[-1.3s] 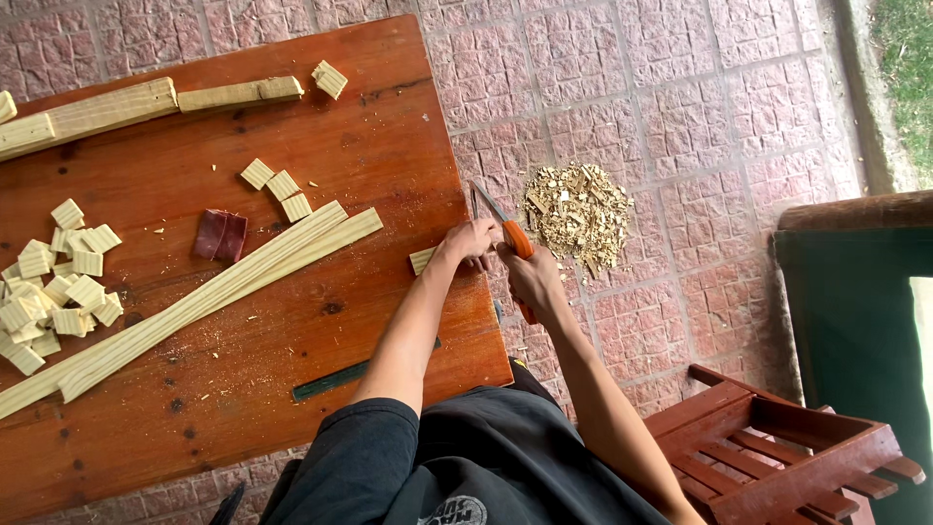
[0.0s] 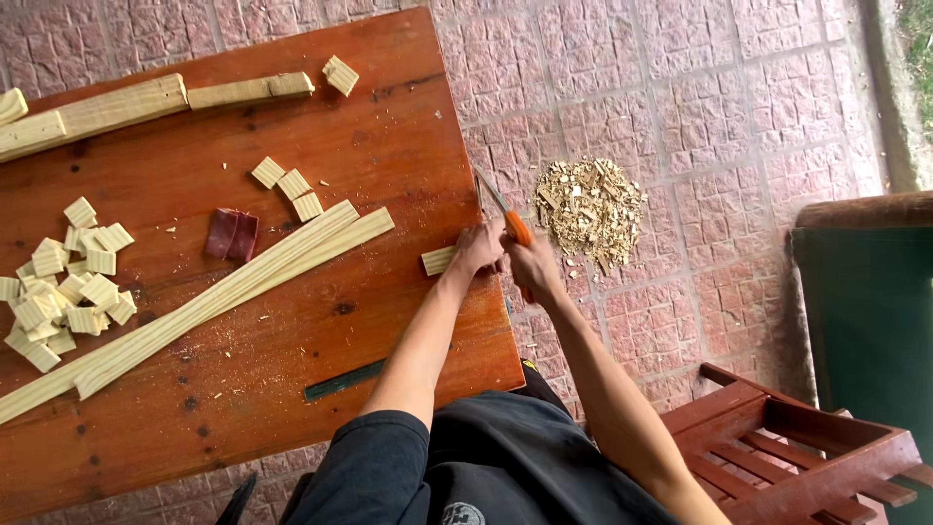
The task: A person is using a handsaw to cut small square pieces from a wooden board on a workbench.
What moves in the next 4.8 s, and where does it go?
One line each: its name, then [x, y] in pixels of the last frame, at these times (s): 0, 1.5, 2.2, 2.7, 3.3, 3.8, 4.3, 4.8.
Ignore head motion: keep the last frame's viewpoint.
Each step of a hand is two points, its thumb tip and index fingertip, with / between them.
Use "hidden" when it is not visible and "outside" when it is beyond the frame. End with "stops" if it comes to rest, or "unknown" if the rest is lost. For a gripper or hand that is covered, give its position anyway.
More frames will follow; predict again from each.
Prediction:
left hand: [499, 249]/[503, 244] [509, 241]/[510, 245] [510, 246]/[512, 247] [502, 244]/[502, 252] [511, 235]/[512, 240] [512, 240]/[512, 246] [509, 230]/[512, 245] [503, 254]/[504, 249]
right hand: [505, 240]/[510, 255] [492, 223]/[496, 230] [514, 240]/[516, 250] [504, 228]/[505, 238] [518, 236]/[521, 248] [515, 242]/[518, 254] [507, 219]/[510, 234] [490, 236]/[495, 247]

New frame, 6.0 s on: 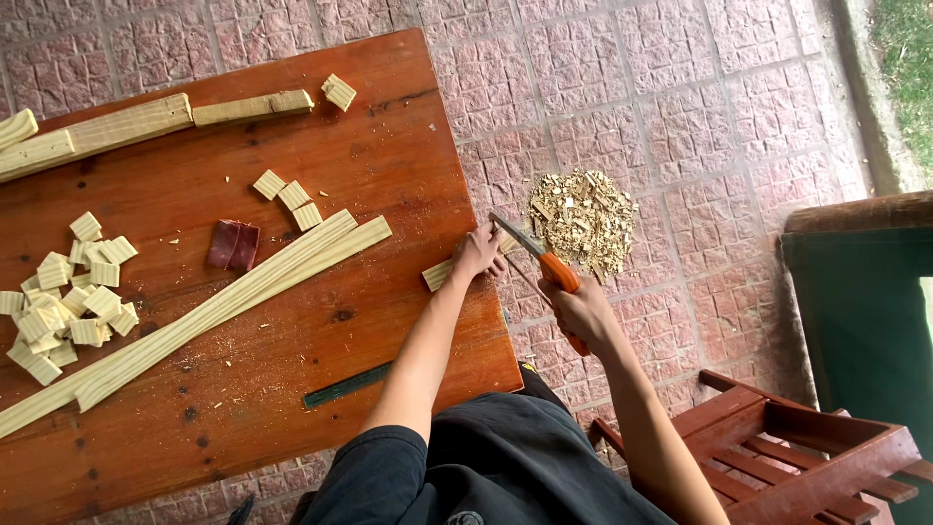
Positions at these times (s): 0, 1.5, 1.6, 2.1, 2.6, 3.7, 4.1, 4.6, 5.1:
hacksaw with orange handle: [542, 262] [434, 220] [436, 214] [424, 192] stops
short wooden strip: [458, 264] [420, 328] [418, 323] [395, 328] stops
green ruler: [370, 376] [370, 376] [370, 376] [370, 376] [370, 378] [449, 346] [473, 325] [484, 327] [485, 326]
dark pen: hidden [396, 395] [396, 395] [396, 395] [396, 395] [494, 316] [504, 305] [463, 323] [467, 320]
small square wood piece: [504, 242] [292, 220] stops
left hand: [502, 238]/[499, 243] [423, 335]/[409, 317] [414, 335]/[402, 321] [371, 340]/[364, 326] [354, 386]/[343, 376] [406, 360]/[405, 353] [411, 342]/[401, 345] [423, 342]/[406, 340] [420, 343]/[395, 319]
right hand: [541, 281]/[554, 301] [432, 317]/[451, 297] [435, 312]/[452, 288] [421, 292]/[434, 267] [391, 402]/[388, 388] [479, 334]/[488, 327] [488, 324]/[498, 309] [457, 335]/[463, 322] [460, 334]/[465, 319]

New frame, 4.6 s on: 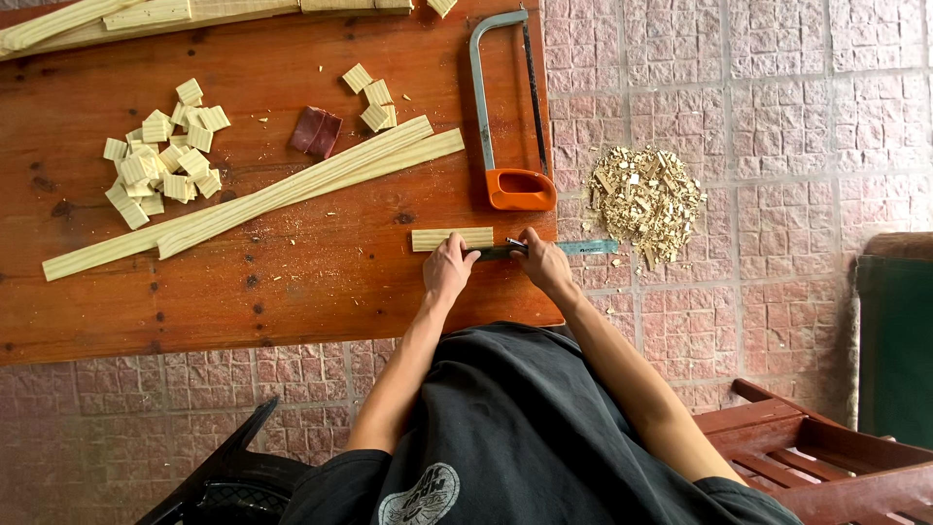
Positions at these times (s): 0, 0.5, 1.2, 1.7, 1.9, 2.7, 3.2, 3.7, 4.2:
dark pen: [520, 245] [525, 243] [526, 244] [527, 246] [527, 246] [528, 232] [494, 233] stops
left hand: [479, 254]/[463, 249] [476, 254]/[456, 227] stops
right hand: [512, 255]/[521, 243] [516, 254]/[523, 241] [517, 256]/[524, 242] [517, 257]/[524, 244] [516, 257]/[524, 244] [520, 232]/[520, 237] [480, 237]/[485, 232] [483, 243]/[491, 238] [484, 243]/[491, 237]

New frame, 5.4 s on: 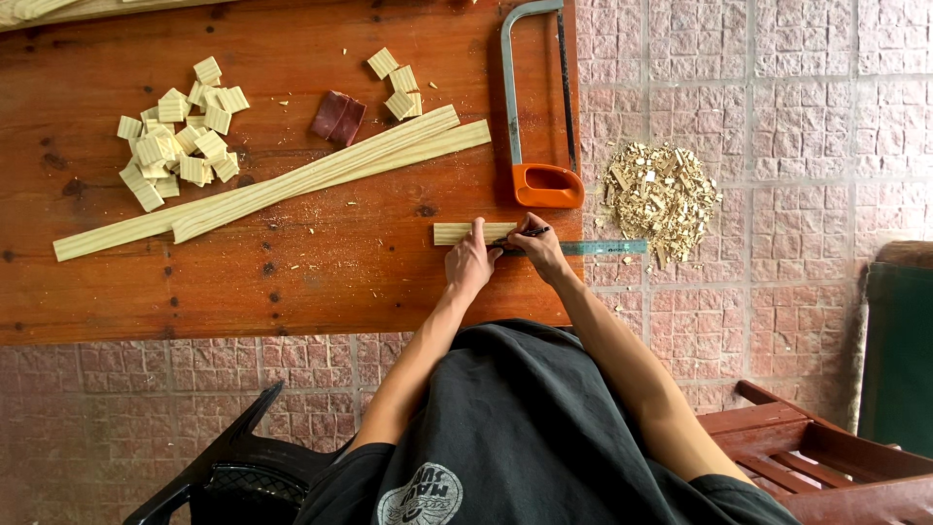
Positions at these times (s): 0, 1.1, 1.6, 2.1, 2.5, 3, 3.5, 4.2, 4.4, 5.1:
dark pen: [523, 235] hidden [547, 245] [548, 244] [548, 245] [533, 215] [522, 220] [521, 220] [520, 219] [522, 245]
right hand: [508, 239]/[518, 235] [542, 254]/[542, 232] [543, 241]/[539, 227] [542, 239]/[539, 225] [544, 238]/[539, 224] [510, 218]/[519, 209] [508, 225]/[512, 218] [508, 226]/[515, 220] [509, 225]/[514, 219] [548, 227]/[551, 217]

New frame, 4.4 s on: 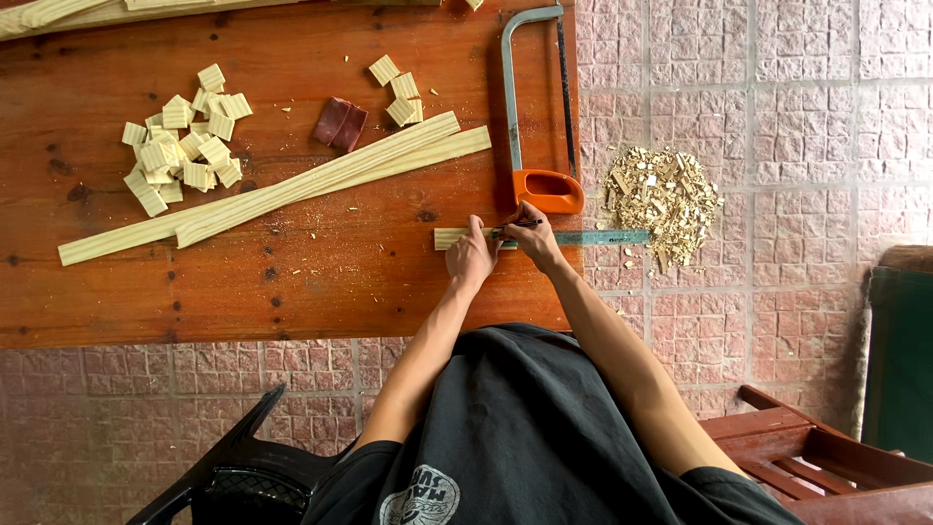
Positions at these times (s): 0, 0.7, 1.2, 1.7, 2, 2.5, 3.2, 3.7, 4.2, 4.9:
short wooden strip: [475, 238] [476, 239] [480, 225] [477, 219] [477, 219] [477, 218] [476, 215] [475, 212] [472, 214] [468, 216]
green ruler: [573, 238] [566, 241] [504, 263] [493, 262] [488, 263] [487, 259] [487, 259] [487, 259] stops
dark pen: [519, 225] [521, 250] [522, 268] [540, 235] [538, 222] [519, 225] [514, 226] [512, 220] [511, 214] [516, 250]
left hand: [499, 239]/[482, 228] [494, 239]/[481, 229] [477, 205]/[466, 213] [496, 240]/[483, 197] [492, 240]/[491, 205] stops
right hand: [508, 230]/[513, 224] [547, 232]/[550, 222] [519, 269]/[517, 255] [529, 225]/[524, 226] [523, 221]/[526, 216] [510, 228]/[511, 221] [506, 233]/[508, 226] [505, 227]/[508, 222] [502, 219]/[508, 214] [514, 263]/[521, 259]

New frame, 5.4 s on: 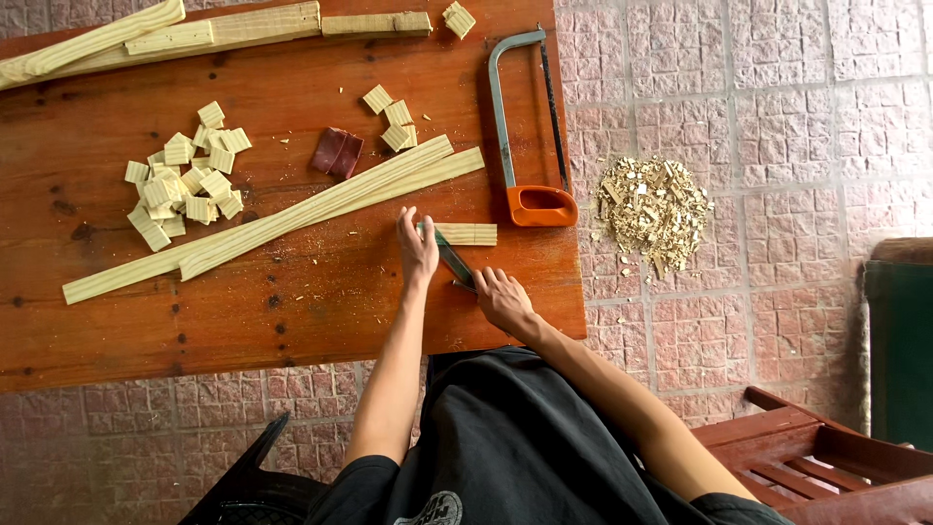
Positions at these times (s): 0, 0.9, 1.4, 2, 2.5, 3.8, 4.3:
hacksaw with orange handle: [531, 128] [534, 129] [628, 145] [635, 179] [635, 173] [617, 153] [611, 151]
short wooden strip: [456, 233] [484, 230] [545, 212] [578, 193] [581, 189] [573, 183] [570, 185]
dark pen: [464, 286] [480, 304] stops
left hand: [424, 214]/[413, 206] [481, 241]/[478, 222] [538, 227]/[534, 205] [571, 206]/[571, 177] [572, 201]/[571, 171] stops
right hand: [482, 299]/[479, 281] [548, 226]/[543, 208] [625, 196]/[623, 211] [638, 200]/[632, 215] [631, 206]/[632, 227] [618, 175]/[617, 186] [612, 173]/[612, 181]

